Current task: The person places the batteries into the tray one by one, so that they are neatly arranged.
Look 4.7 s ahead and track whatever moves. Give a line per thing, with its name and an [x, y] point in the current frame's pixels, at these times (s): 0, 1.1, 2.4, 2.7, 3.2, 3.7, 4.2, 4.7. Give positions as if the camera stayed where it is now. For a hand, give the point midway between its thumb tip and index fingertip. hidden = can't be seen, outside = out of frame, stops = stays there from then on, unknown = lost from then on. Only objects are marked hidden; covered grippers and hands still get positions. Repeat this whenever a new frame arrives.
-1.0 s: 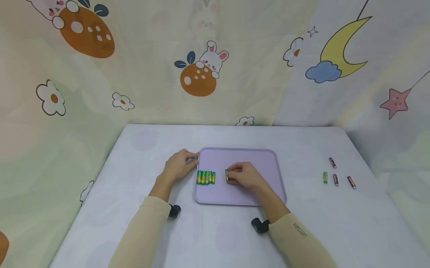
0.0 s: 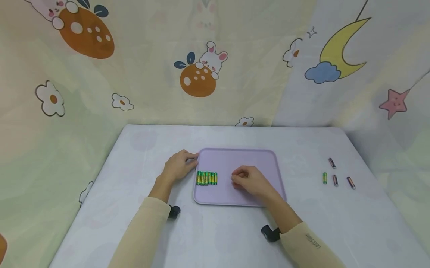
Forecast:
green battery: [325, 178] [325, 178] [324, 177] [322, 177] [316, 174] [289, 168] [257, 170] [234, 176]
right hand: [234, 178] [288, 172] [330, 176] [329, 178] [319, 173] [291, 166] [259, 168] [235, 174]

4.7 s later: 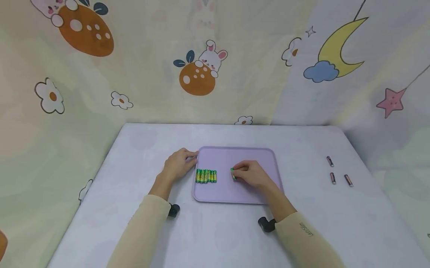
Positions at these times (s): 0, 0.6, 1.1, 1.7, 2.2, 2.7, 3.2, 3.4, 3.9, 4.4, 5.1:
green battery: [233, 174] [218, 176] stops
black and red battery: [333, 178] [333, 178] [333, 178] [333, 178] [333, 178] [333, 178] [333, 178] [333, 178] [332, 176] [322, 176] [285, 168]
right hand: [235, 173] [223, 173] [226, 175] [241, 173] [267, 172] [301, 169] [333, 170] [340, 173] [340, 178] [328, 177] [289, 167]

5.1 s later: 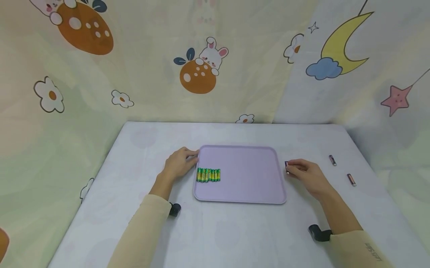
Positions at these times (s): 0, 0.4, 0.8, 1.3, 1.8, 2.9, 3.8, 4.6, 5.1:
black and red battery: [287, 167] [267, 163] [242, 169] [228, 173] [223, 175] stops
right hand: [290, 166] [270, 162] [244, 168] [230, 172] [229, 174] [274, 171] [328, 169] [364, 176] [364, 183]

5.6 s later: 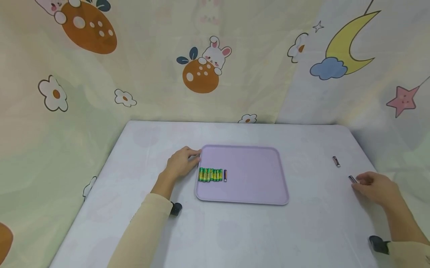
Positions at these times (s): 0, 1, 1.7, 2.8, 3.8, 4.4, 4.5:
black and red battery: [353, 180] [322, 176] [281, 169] [231, 175] [226, 176] stops
right hand: [363, 184] [324, 174] [284, 168] [236, 174] [249, 173] [270, 170] [273, 169]

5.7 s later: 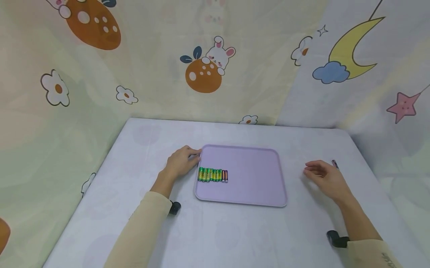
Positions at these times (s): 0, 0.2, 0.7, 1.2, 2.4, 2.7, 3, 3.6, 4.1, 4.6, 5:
black and red battery: [335, 165] [335, 165] [335, 165] [335, 165] [332, 164] [324, 168] [311, 166] [280, 166] [251, 173] [236, 176] [233, 176]
right hand: [309, 170] [314, 169] [330, 162] [340, 161] [340, 167] [330, 168] [313, 164] [282, 164] [253, 171] [238, 174] [235, 174]

